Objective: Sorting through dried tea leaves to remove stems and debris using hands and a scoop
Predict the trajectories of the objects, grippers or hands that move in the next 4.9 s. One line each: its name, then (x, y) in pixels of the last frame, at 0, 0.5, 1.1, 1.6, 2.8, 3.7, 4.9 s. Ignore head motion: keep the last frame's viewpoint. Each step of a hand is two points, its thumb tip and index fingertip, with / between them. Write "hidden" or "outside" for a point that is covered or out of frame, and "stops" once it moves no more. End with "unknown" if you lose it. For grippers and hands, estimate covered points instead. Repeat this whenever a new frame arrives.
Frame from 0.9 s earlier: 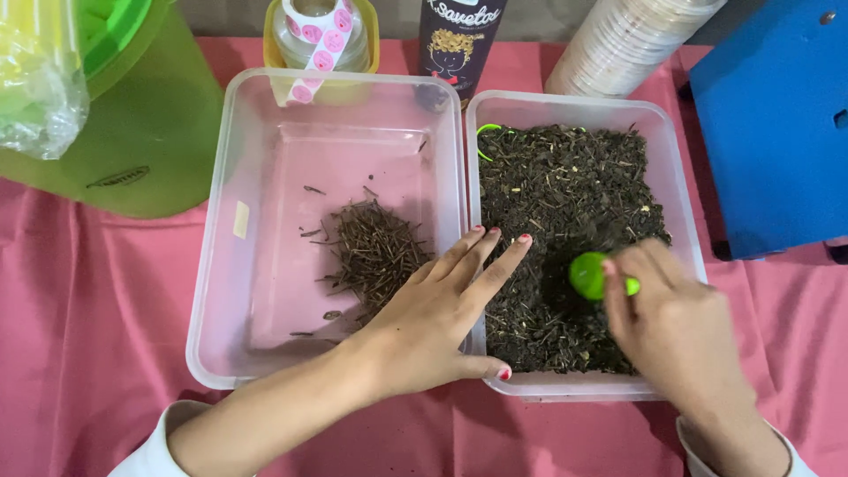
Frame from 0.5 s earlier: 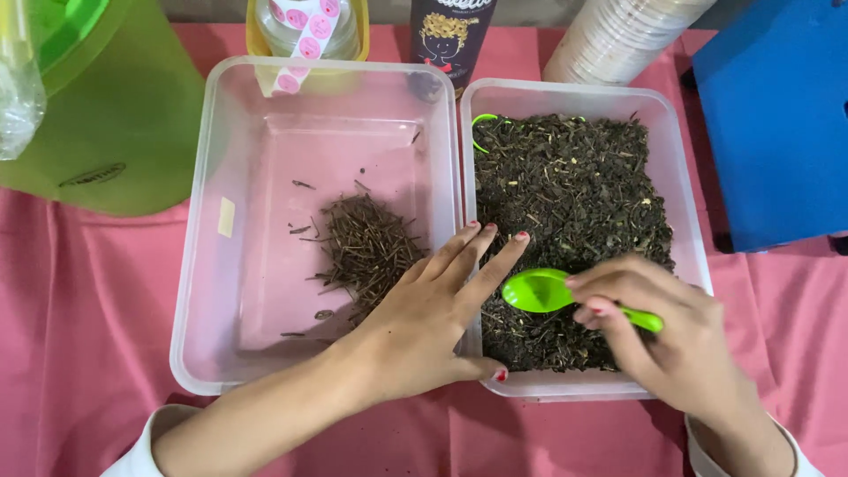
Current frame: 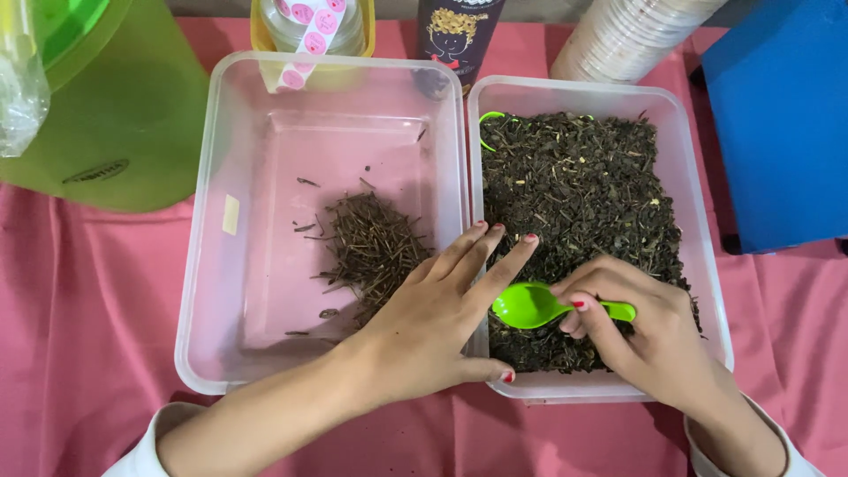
green plastic scoop: (554, 306) (570, 292) (601, 299) (601, 300) (584, 232) (649, 196) (722, 272)
left hand: (509, 381)/(533, 242) (509, 374)/(546, 259) (513, 327)/(518, 324) (517, 337)/(519, 337) (501, 319)/(500, 237) (498, 318)/(497, 246) (503, 321)/(499, 246)
right hand: (578, 299)/(562, 306) (596, 266)/(578, 287) (655, 259)/(622, 289) (652, 260)/(617, 290) (606, 274)/(574, 256) (678, 218)/(646, 202) (751, 226)/(736, 265)

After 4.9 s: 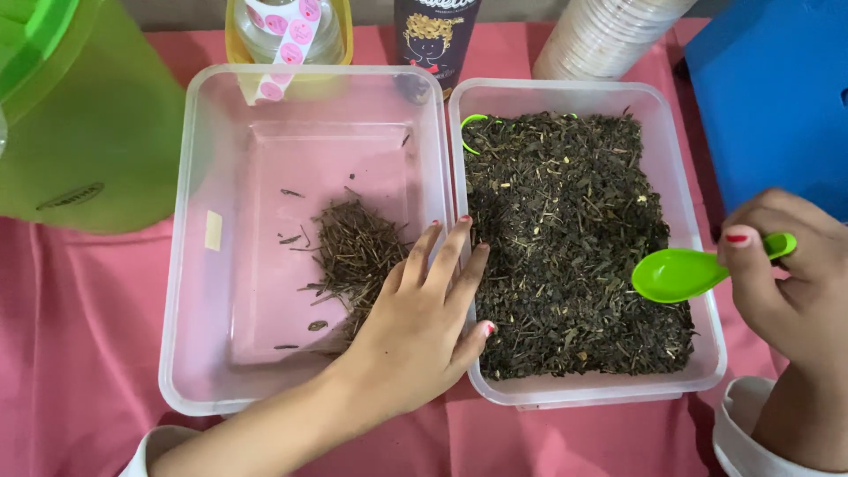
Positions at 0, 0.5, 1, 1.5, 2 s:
green plastic scoop: (709, 268) (655, 239) (631, 269) (684, 308) (680, 291)
right hand: (735, 220)/(723, 259) (679, 217)/(672, 248) (609, 230)/(635, 262) (658, 259)/(695, 303) (669, 251)/(694, 284)

